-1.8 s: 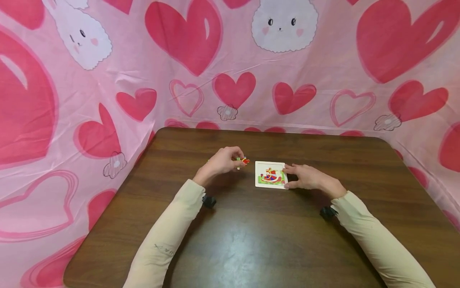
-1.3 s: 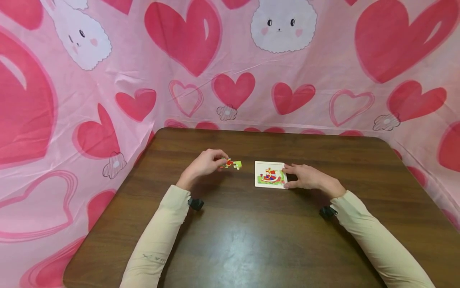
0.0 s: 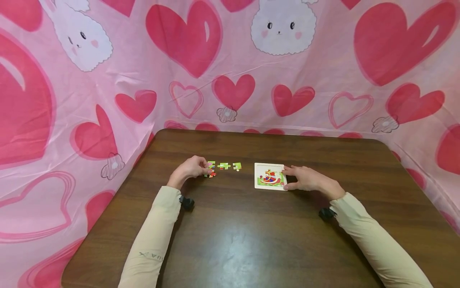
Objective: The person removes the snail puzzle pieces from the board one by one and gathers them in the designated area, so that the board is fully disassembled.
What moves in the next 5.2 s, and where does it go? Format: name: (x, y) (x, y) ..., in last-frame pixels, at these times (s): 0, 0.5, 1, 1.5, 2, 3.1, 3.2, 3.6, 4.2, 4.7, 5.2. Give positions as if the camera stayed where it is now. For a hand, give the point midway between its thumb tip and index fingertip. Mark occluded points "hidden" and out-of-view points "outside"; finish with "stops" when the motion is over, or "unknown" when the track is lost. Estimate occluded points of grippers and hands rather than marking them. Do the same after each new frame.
left hand: (208, 173) (208, 173) (221, 167) (240, 165) (258, 168) (272, 175) stops

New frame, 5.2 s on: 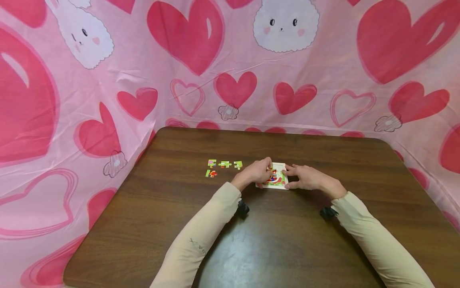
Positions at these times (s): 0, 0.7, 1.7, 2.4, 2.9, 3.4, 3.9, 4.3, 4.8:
red, yellow and purple center puzzle piece: (272, 174) (262, 169) (232, 171) (223, 174) stops
left hand: (272, 173) (263, 170) (232, 169) (222, 173) (223, 169) (242, 167) (262, 170) (275, 172) (279, 174)

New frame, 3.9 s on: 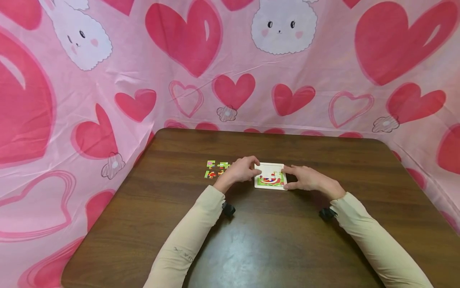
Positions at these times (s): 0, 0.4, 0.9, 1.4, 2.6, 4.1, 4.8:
green and white edge puzzle piece: (279, 176) (279, 176) (279, 176) (279, 176) (279, 176) (279, 176) (267, 169)
left hand: (261, 171) (273, 173) (278, 175) (277, 177) (276, 175) (275, 178) (265, 172)

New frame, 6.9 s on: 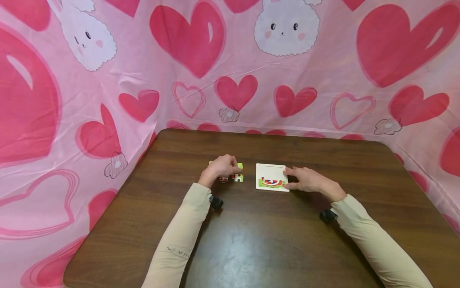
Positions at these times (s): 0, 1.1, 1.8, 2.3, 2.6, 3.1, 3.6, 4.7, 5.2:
green corner puzzle piece with red tip: (262, 182) (262, 182) (262, 182) (263, 184) (261, 184) (246, 181) (225, 183) (205, 185) (208, 188)
left hand: (238, 172) (263, 180) (266, 182) (266, 180) (266, 178) (251, 176) (229, 178) (207, 181) (209, 182)

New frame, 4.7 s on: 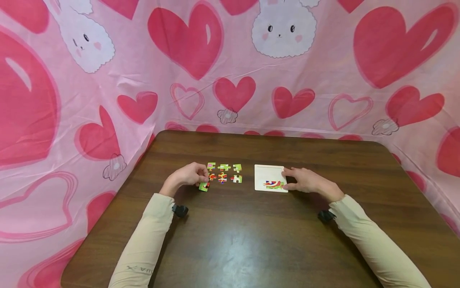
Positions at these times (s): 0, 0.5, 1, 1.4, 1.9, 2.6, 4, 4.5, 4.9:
left hand: (206, 182) (208, 183) (225, 180) (240, 177) (261, 178) (271, 185) (270, 184) (270, 183) (262, 181)

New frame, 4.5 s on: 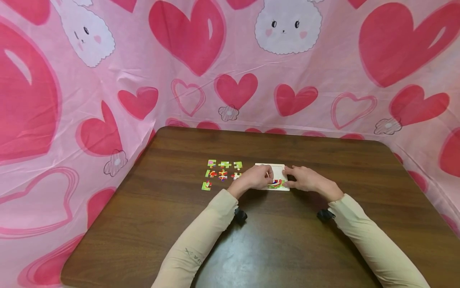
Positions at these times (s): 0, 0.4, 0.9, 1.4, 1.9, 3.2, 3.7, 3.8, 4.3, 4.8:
puzzle piece with red, white and purple stripes: (274, 183) (264, 183) (247, 182) (228, 181) (220, 186) stops
left hand: (271, 181) (263, 179) (245, 179) (225, 179) (217, 184) (245, 175) (269, 177) (273, 178) (278, 185) (275, 185)

